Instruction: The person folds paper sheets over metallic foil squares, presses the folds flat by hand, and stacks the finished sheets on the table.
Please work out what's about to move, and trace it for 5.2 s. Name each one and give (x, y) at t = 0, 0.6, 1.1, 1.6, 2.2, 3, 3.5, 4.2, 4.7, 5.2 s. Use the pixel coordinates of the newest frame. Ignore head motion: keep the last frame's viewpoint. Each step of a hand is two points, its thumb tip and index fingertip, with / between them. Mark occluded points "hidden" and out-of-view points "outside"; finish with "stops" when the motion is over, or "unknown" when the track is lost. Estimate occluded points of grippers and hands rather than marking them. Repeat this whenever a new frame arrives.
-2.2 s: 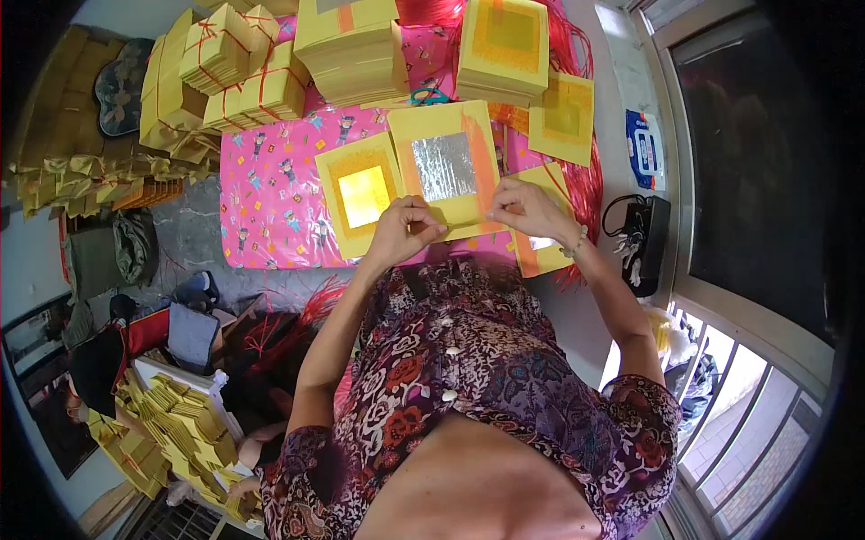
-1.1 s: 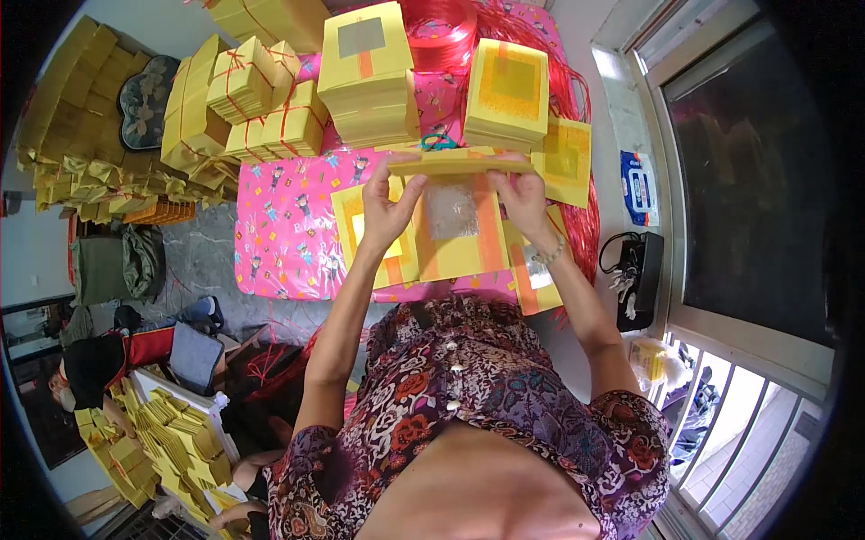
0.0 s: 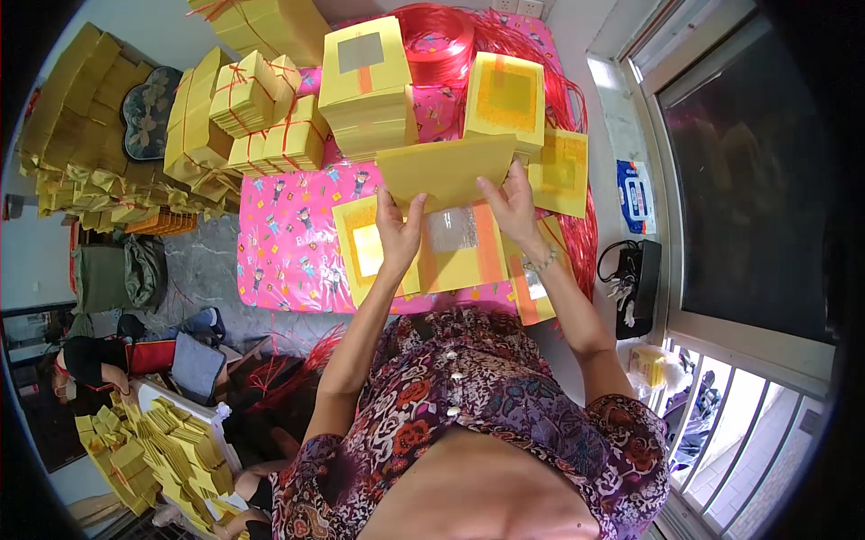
bunch of yellow paper sheets with silver foil: (447, 171) (458, 177) (456, 260) (450, 214) stops
left hand: (423, 195)/(407, 180) (419, 191)/(408, 180) (428, 270)/(424, 256) (428, 242)/(409, 223) (428, 238)/(399, 215) (439, 239)/(438, 230) (450, 245)/(442, 226) (434, 250)/(421, 248) (418, 248)/(402, 242) (416, 235)/(412, 229)
right hand: (478, 180)/(484, 151) (491, 182)/(493, 167) (493, 259)/(490, 248) (485, 230)/(489, 225) (482, 225)/(493, 226) (479, 224)/(495, 224) (465, 242)/(472, 238) (458, 246)/(468, 243) (451, 250)/(466, 244) (473, 227)/(481, 227)

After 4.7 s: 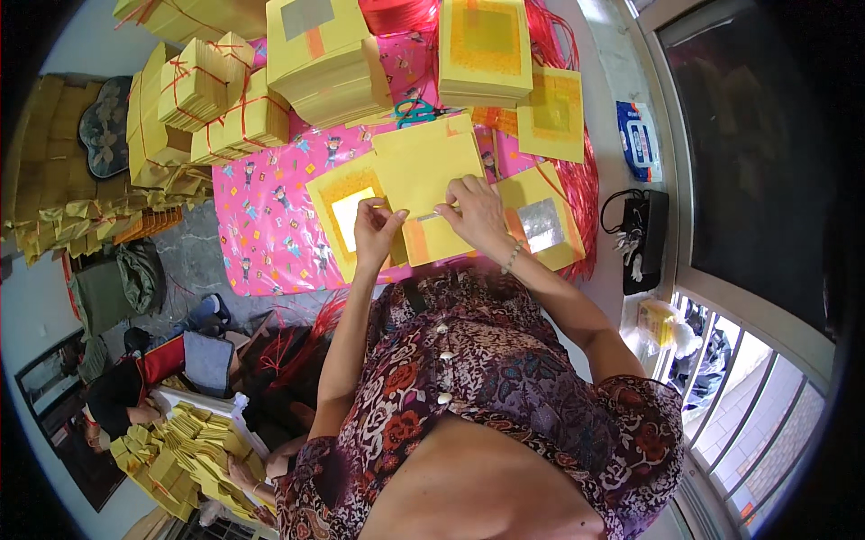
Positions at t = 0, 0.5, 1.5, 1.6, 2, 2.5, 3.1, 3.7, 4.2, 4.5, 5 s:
bunch of yellow paper sheets with silver foil: (431, 174) (432, 173) (526, 192) (526, 193) (519, 195) stops
bunch of yellow paper sheets with silver foil: (437, 229) (437, 229) (437, 229) (437, 229) (442, 203) (441, 199) (441, 196) (429, 181) (415, 148) stops
left hand: (404, 211)/(386, 206) (399, 199)/(394, 193) (450, 259)/(446, 227) (449, 259)/(445, 227) (448, 250)/(441, 239) (447, 244)/(442, 240) (448, 244)/(441, 241) (448, 232)/(449, 198) (452, 206)/(447, 164) stops
right hand: (439, 210)/(455, 202) (461, 184)/(469, 182) (564, 193)/(571, 185) (568, 190)/(577, 181) (497, 235)/(496, 224) (492, 232)/(495, 227) (492, 231)/(497, 228) (475, 141)/(481, 140) (450, 118)/(454, 109) (427, 136)/(424, 124) (431, 136)/(423, 124)

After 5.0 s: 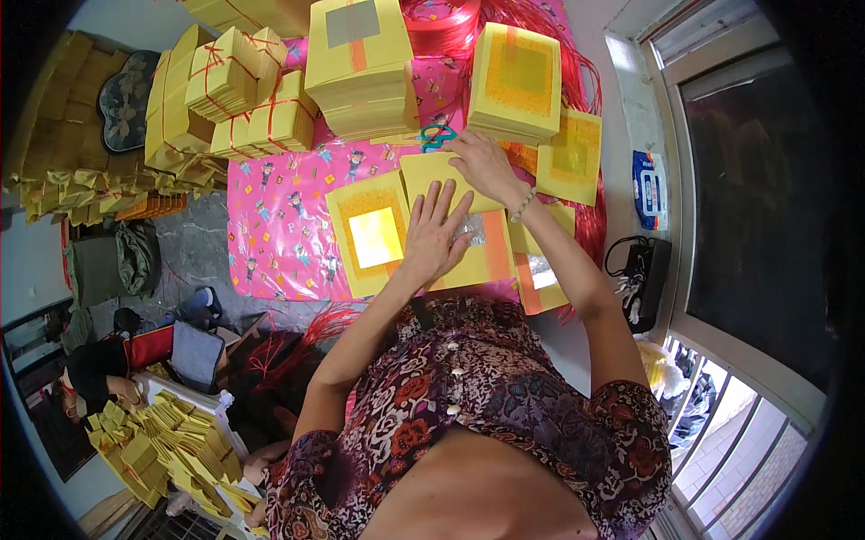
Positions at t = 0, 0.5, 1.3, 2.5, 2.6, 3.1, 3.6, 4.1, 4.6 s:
bunch of yellow paper sheets with silver foil: (453, 182) (452, 183) (452, 184) (452, 179) (452, 178) (455, 179) (495, 181) (547, 226) (542, 229)
left hand: (470, 236)/(469, 193) (471, 236)/(469, 193) (473, 238)/(468, 193) (457, 256)/(452, 210) (456, 255)/(452, 210) (416, 202)/(391, 187) (451, 204)/(445, 184) (441, 249)/(445, 231) (463, 283)/(462, 256)
right hand: (454, 163)/(447, 151) (454, 163)/(444, 153) (451, 164)/(443, 151) (471, 212)/(482, 206) (471, 213)/(481, 205) (474, 215)/(471, 195) (528, 187)/(527, 176) (570, 233)/(573, 225) (567, 236)/(580, 227)

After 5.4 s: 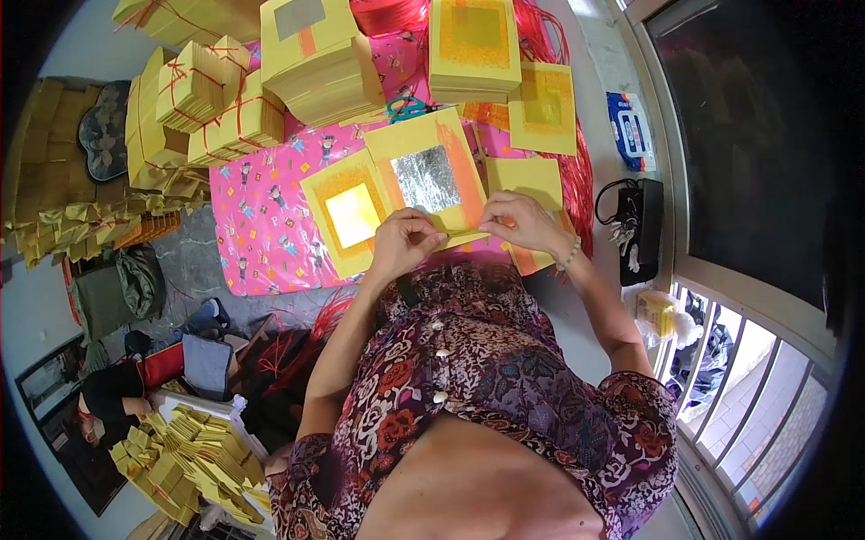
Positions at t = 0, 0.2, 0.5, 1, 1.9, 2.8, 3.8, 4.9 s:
bunch of yellow paper sheets with silver foil: (426, 180) (427, 179) (425, 178) (425, 176) (414, 146) (415, 148) (417, 142) (493, 146)
left hand: (442, 239)/(432, 231) (443, 239)/(434, 231) (441, 238)/(432, 233) (441, 237)/(442, 207) (451, 205)/(439, 158) (459, 212)/(440, 160) (446, 219)/(436, 172) (444, 186)/(420, 154)
right hand: (485, 230)/(489, 224) (485, 228)/(489, 224) (484, 227)/(488, 222) (466, 155)/(475, 151) (416, 132)/(409, 125) (415, 124)/(412, 116) (450, 176)/(458, 169) (537, 153)/(532, 141)

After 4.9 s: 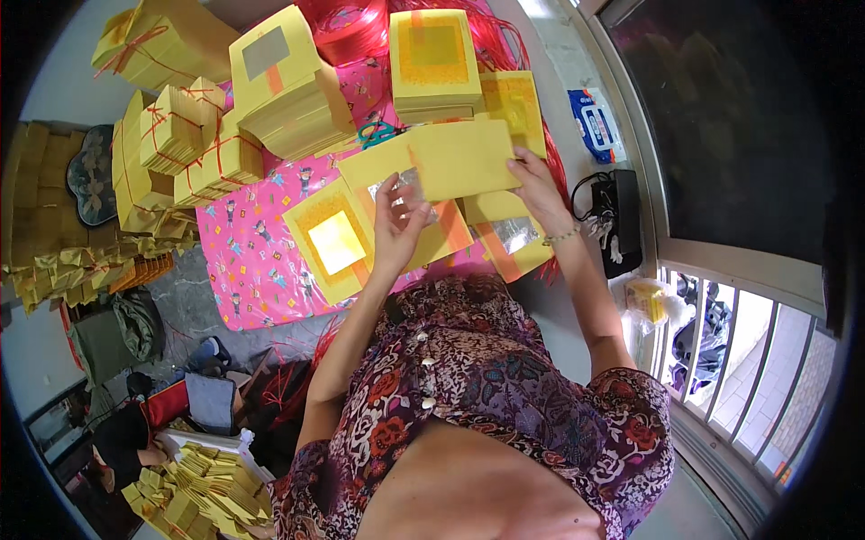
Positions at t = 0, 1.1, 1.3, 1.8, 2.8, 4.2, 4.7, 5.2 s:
bunch of yellow paper sheets with silver foil: (462, 159) (485, 194) stops
bunch of yellow paper sheets with silver foil: (403, 197) (403, 197) (397, 200) (397, 202) (395, 203) (389, 171) stops
left hand: (419, 204)/(393, 175) (427, 269)/(418, 241) (427, 268)/(418, 241) (422, 254)/(417, 248) (420, 245)/(412, 244) (431, 218)/(418, 178) (436, 221)/(417, 179) (438, 224)/(417, 177)
right hand: (507, 161)/(502, 150) (480, 218)/(481, 206) (461, 250)/(460, 236) (457, 240)/(460, 235) (448, 227)/(455, 224) (388, 154)/(383, 147) (387, 153)/(381, 146) (429, 189)/(434, 182)

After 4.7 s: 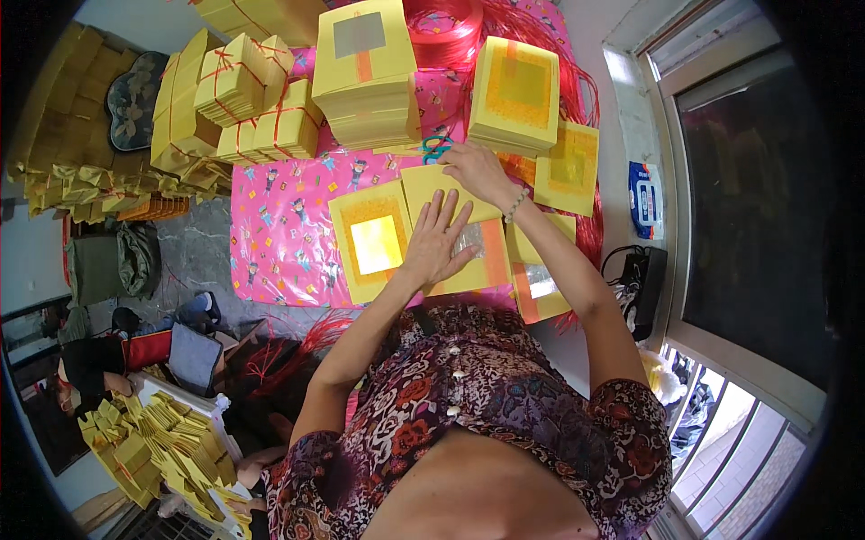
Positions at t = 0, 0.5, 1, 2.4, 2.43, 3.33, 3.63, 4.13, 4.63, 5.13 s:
bunch of yellow paper sheets with silver foil: (453, 194) (449, 189) (447, 189) (536, 214) (537, 217) (535, 234) stops
right hand: (445, 172)/(442, 163) (478, 217)/(484, 212) (465, 220)/(476, 212) (564, 226)/(565, 213) (568, 230)/(570, 217) (557, 233)/(564, 222) (497, 282)/(500, 267) (497, 271)/(502, 266) stops

